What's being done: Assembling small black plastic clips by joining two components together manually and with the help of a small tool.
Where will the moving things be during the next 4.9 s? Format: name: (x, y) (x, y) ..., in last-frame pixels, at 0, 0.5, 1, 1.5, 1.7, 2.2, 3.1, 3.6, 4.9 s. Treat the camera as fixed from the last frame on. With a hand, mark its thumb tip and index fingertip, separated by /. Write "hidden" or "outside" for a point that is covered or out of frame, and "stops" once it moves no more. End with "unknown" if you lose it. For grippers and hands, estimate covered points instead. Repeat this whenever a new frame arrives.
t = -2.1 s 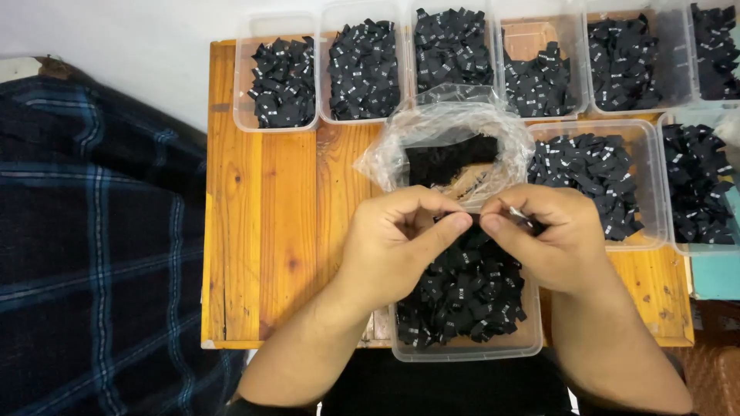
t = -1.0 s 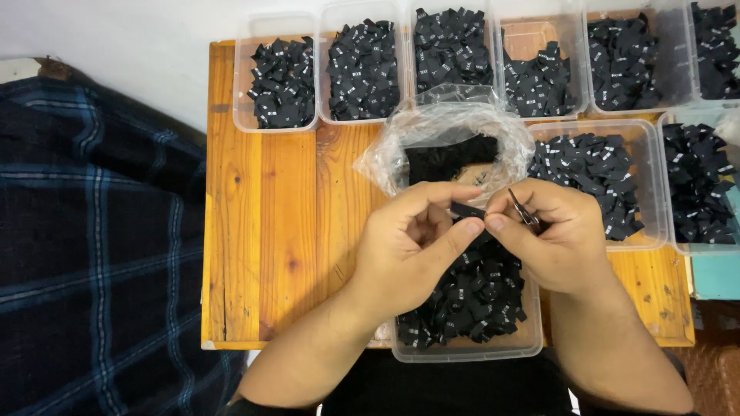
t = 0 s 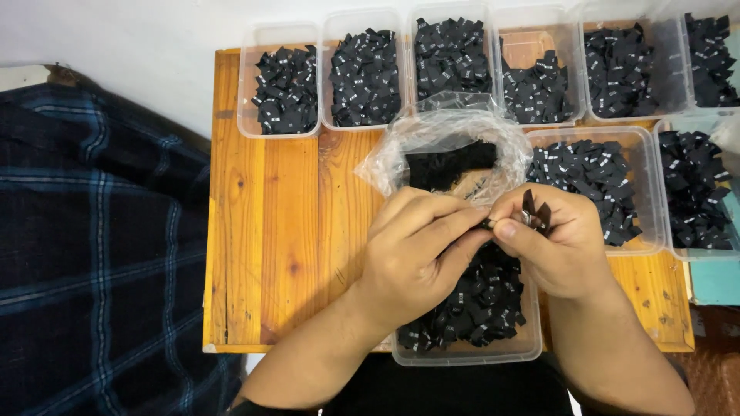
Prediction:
black thread snips: (535, 216) (530, 216) (526, 223) (529, 220) (519, 217) (502, 220) stops
small black fabric label: (484, 223) (476, 222) (480, 232) (479, 229) (464, 221) (451, 209) stops
left hand: (488, 228)/(484, 214) (490, 233)/(475, 195) (490, 248)/(484, 220) (480, 231)/(477, 226) (464, 229)/(463, 219) (450, 220)/(449, 210) (454, 218)/(453, 215) stops
right hand: (500, 222)/(494, 229) (496, 223)/(494, 236) (492, 228)/(490, 240) (493, 226)/(488, 229) (539, 220)/(487, 210) (491, 226)/(492, 193) (481, 234)/(480, 207) stops

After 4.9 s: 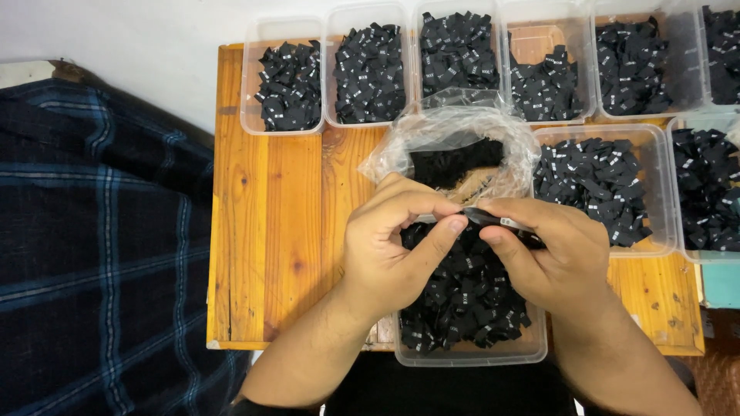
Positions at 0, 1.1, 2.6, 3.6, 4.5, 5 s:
black thread snips: (505, 223) (505, 222) (505, 224) (531, 219) (574, 185) (637, 179)
small black fabric label: (460, 213) (459, 207) (461, 212) (480, 220) (507, 199) hidden
left hand: (461, 219)/(458, 216) (460, 217)/(457, 202) (464, 219)/(464, 211) (479, 216)/(481, 202) (470, 212)/(471, 189) (472, 251)/(483, 245)
right hand: (484, 231)/(487, 207) (485, 231)/(486, 205) (486, 235)/(488, 208) (484, 228)/(485, 213) (527, 186)/(525, 187) (611, 178)/(602, 183)

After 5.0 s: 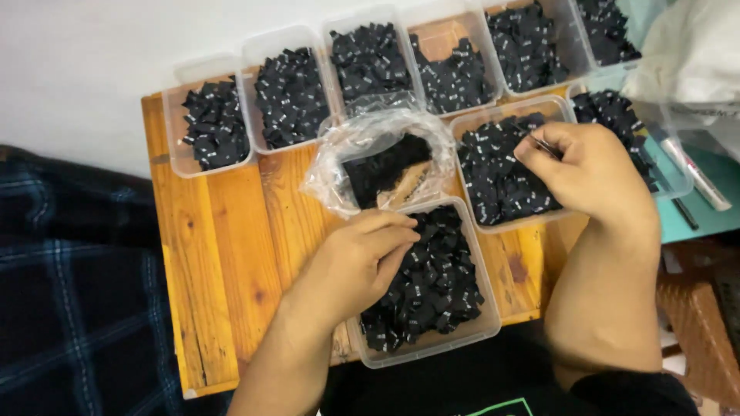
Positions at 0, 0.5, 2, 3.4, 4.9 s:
black thread snips: (546, 148) (487, 156) (476, 176) (481, 181) (439, 164)
small black fabric label: hidden hidden hidden (376, 212) (393, 190)
left hand: (407, 246)/(417, 238) (402, 236)/(418, 230) (412, 260)/(401, 264) (361, 212)/(361, 190) (384, 201)/(376, 178)
right hand: (524, 152)/(520, 157) (474, 160)/(461, 135) (463, 168)/(444, 155) (448, 177)/(443, 164) (406, 181)/(399, 176)

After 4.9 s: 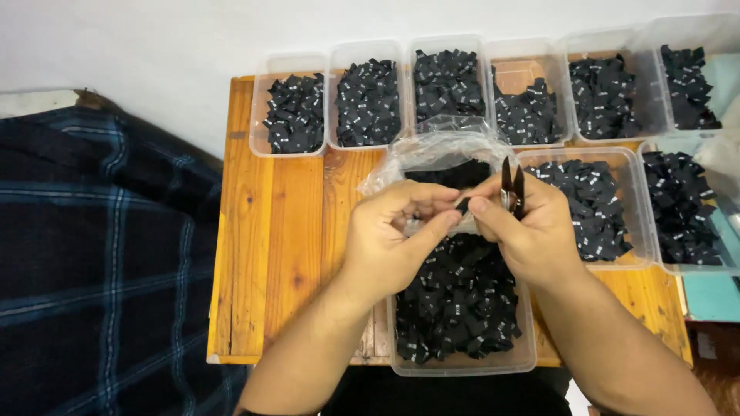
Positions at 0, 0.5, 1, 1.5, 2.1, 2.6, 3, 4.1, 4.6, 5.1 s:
black thread snips: (512, 191) (502, 196) (515, 188) (505, 197) (498, 200) (495, 205) (495, 202) (459, 217) stops
small black fabric label: (464, 206) (459, 210) (456, 206) (455, 206) (449, 214) (452, 219) (447, 208) (431, 205) stops
left hand: (457, 214)/(455, 190) (451, 217)/(447, 184) (448, 213)/(444, 179) (455, 214)/(449, 187) (443, 215)/(446, 218) (450, 219)/(447, 224) (441, 210)/(445, 207) (430, 206)/(437, 205) stops
right hand: (475, 200)/(469, 194) (468, 202)/(462, 190) (479, 192)/(470, 191) (463, 198)/(463, 195) (464, 206)/(457, 201) (459, 207)/(457, 205) (460, 206)/(455, 199) (461, 221)/(453, 231) (456, 225)/(453, 234) (459, 227)/(455, 236)

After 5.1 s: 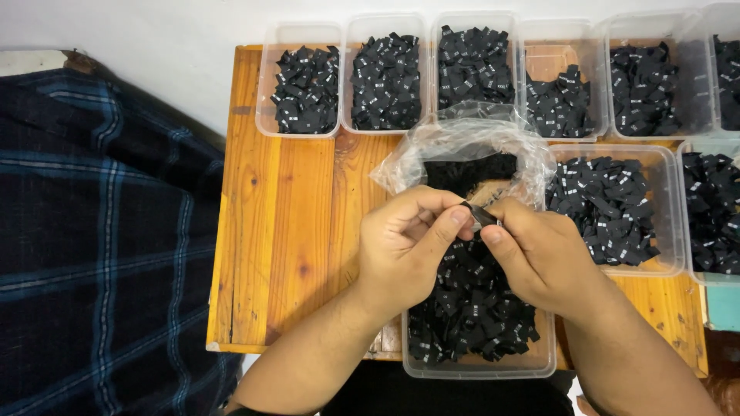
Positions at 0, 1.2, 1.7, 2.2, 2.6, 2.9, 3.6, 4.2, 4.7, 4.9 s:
right hand: (490, 227)/(482, 236) (488, 229)/(484, 242) (499, 223)/(491, 240) (496, 226)/(487, 240) (488, 228)/(481, 237) (489, 228)/(484, 241) (505, 213)/(497, 240) (492, 225)/(488, 242) stops

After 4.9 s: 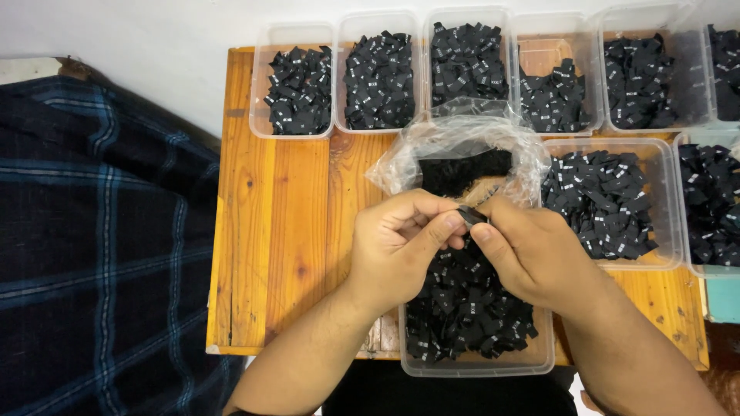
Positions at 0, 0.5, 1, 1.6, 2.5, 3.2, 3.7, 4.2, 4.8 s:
black thread snips: (476, 216) (479, 215) (477, 218) (485, 203) (524, 206) (525, 209) (520, 212) (528, 207) (525, 214)
small black fabric label: (459, 210) (461, 211) (461, 215) (457, 205) (453, 198) (471, 198) (465, 208) (472, 214) (474, 220)
left hand: (457, 214)/(464, 213) (457, 214)/(464, 213) (457, 217)/(464, 218) (450, 206)/(459, 202) (438, 198)/(457, 180) (451, 218)/(464, 178) (467, 220)/(468, 163) (466, 221)/(468, 204) (465, 221)/(466, 208)
right hand: (483, 225)/(478, 238) (487, 220)/(483, 239) (483, 222)/(485, 243) (497, 208)/(491, 224) (485, 213)/(492, 207) (482, 211)/(484, 197) (481, 223)/(485, 217) (491, 220)/(486, 212) (482, 228)/(480, 218)

